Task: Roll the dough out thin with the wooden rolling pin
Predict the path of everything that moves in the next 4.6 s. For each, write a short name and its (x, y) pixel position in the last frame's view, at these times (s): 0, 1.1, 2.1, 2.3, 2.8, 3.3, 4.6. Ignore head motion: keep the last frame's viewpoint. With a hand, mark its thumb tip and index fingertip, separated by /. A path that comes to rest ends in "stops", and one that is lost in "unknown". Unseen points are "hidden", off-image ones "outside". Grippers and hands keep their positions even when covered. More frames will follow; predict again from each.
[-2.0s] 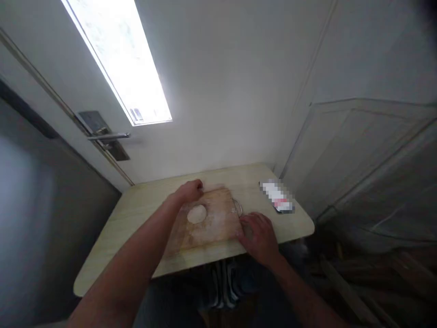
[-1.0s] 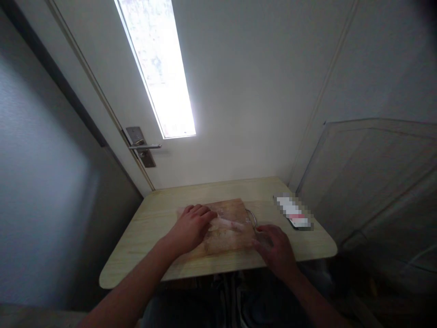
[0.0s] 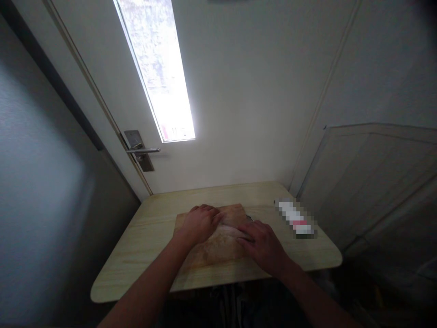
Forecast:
wooden rolling pin: (224, 228) (236, 229) (238, 231) (234, 231) (237, 234) (235, 236) (237, 249)
left hand: (222, 216)/(219, 219) (223, 213)/(218, 221) (217, 222)/(216, 228) (211, 219)/(212, 226) (211, 215)/(211, 219) (225, 216)/(226, 217) (220, 229)/(223, 223)
right hand: (239, 240)/(235, 230) (253, 231)/(256, 225) (254, 235)/(255, 228) (255, 234)/(256, 229) (259, 238)/(259, 236) (259, 244)/(258, 245) (257, 263)/(267, 269)

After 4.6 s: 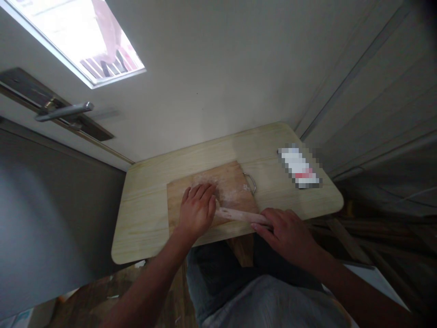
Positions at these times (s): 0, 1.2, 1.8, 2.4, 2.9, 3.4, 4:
wooden rolling pin: (234, 214) (236, 199) (236, 190) (239, 191) (243, 201) (241, 202) (241, 198)
pale piece of dough: (214, 206) hidden (211, 204) (208, 204) (209, 195) (214, 204) (216, 203)
left hand: (214, 198)/(217, 188) (222, 179)/(219, 173) (223, 169)/(220, 166) (203, 200)/(191, 199) (209, 207)/(204, 186) (227, 172)/(226, 170) (229, 172)/(228, 166)
right hand: (254, 225)/(264, 226) (257, 200)/(259, 194) (255, 187)/(262, 189) (258, 194)/(270, 205) (264, 207)/(275, 217) (261, 208)/(271, 217) (261, 200)/(274, 205)

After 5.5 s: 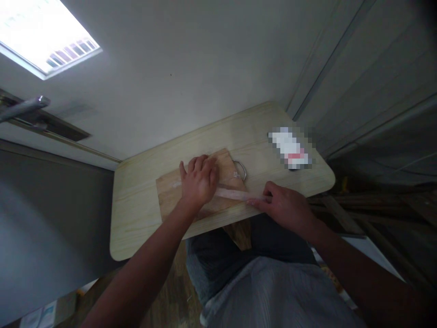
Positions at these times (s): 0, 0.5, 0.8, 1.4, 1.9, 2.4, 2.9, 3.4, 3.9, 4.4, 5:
wooden rolling pin: (231, 194) (230, 201) (230, 201) (241, 190) (227, 196) (229, 198) (230, 202) (230, 205) (230, 197) (236, 196) (235, 197)
pale piece of dough: hidden hidden (208, 187) (203, 187) (198, 192) (202, 191) (206, 189) (209, 188) (211, 190) hidden hidden
left hand: (215, 170)/(217, 160) (212, 183)/(212, 168) (216, 186)/(212, 168) (208, 198)/(195, 179) (192, 189)/(196, 171) (214, 172)/(215, 164) (212, 179)/(214, 166) (211, 186)/(213, 170) (212, 175)/(215, 171) (218, 175)/(215, 163) (216, 175)/(214, 167)
right hand: (250, 200)/(267, 200) (250, 213)/(264, 208) (250, 211)/(260, 208) (256, 204)/(267, 207) (249, 206)/(261, 212) (250, 207)/(262, 211) (251, 212)/(260, 212) (250, 216)/(259, 213) (250, 201)/(259, 197) (278, 152)/(300, 138) (274, 149)/(294, 137)

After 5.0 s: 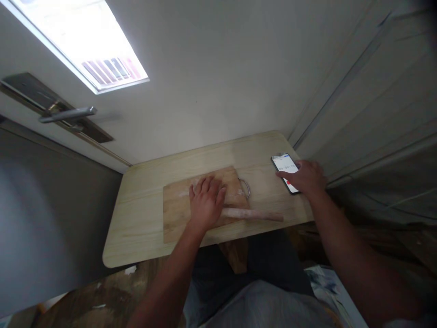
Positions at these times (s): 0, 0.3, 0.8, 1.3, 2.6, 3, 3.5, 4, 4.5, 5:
wooden rolling pin: (239, 213) (238, 213) (234, 217) (231, 214) (230, 210) (230, 212) (231, 209) (233, 207) (234, 203) (235, 200)
left hand: (223, 190)/(222, 182) (223, 190)/(222, 182) (224, 192)/(224, 184) (222, 188)/(219, 178) (219, 180)/(218, 178) (224, 183)/(220, 181) (223, 180)/(220, 173) (222, 175)/(220, 174) (223, 173)/(219, 172) (222, 171)/(219, 170)
right hand: (277, 172)/(295, 164) (277, 172)/(296, 165) (254, 230)/(256, 220) (252, 222)/(255, 222) (248, 223)/(254, 227) (247, 224)/(255, 229) (248, 221)/(255, 225) (251, 217)/(256, 220) (253, 210)/(254, 215) (253, 203)/(263, 215)

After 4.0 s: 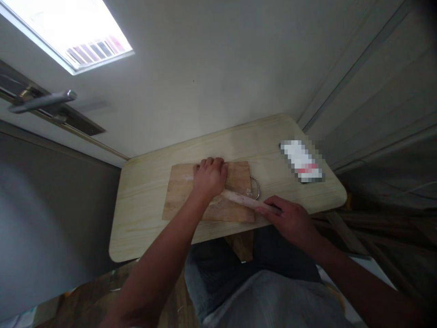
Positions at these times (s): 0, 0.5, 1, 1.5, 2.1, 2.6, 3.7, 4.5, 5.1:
wooden rolling pin: (239, 199) (240, 195) (241, 191) (241, 188) (245, 190) (248, 190) (241, 195) (242, 190) (242, 190)
pale piece of dough: (215, 198) (216, 197) (216, 195) (217, 192) (212, 189) (213, 188) (216, 194) stops
left hand: (226, 165)/(223, 165) (227, 163)/(223, 162) (226, 160)/(223, 160) (227, 159)/(222, 159) (224, 194)/(203, 177) (208, 201)/(212, 174) (228, 167)/(226, 159) (230, 158)/(228, 159) (231, 162)/(228, 161)
right hand: (259, 209)/(265, 211) (261, 201)/(262, 206) (261, 194)/(272, 206) (260, 190)/(276, 203) (264, 189)/(279, 202) (268, 194)/(282, 206) (266, 200)/(275, 198) (265, 200)/(266, 199) (262, 201)/(265, 200)

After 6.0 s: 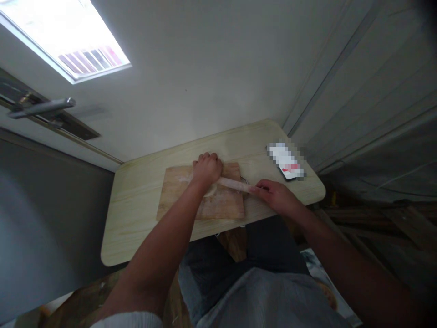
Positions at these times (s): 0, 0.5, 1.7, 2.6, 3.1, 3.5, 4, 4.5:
wooden rolling pin: (231, 183) (233, 179) (233, 185) (234, 191) (244, 179) (238, 184) (236, 194) (236, 189)
pale piece of dough: (210, 190) (210, 187) (211, 193) (213, 179) (207, 181) (209, 188) (211, 189) (213, 193)
left hand: (218, 160)/(217, 161) (219, 158)/(218, 159) (222, 163)/(221, 157) (221, 181)/(214, 164) (213, 189)/(197, 172) (205, 200)/(209, 175) (208, 168)/(210, 161) (219, 170)/(218, 162)
right hand: (251, 188)/(256, 194) (250, 180)/(264, 194) (250, 190)/(260, 194) (251, 200)/(262, 197) (260, 190)/(272, 198) (256, 196)/(267, 201) (254, 203)/(265, 206) (256, 191)/(267, 192)

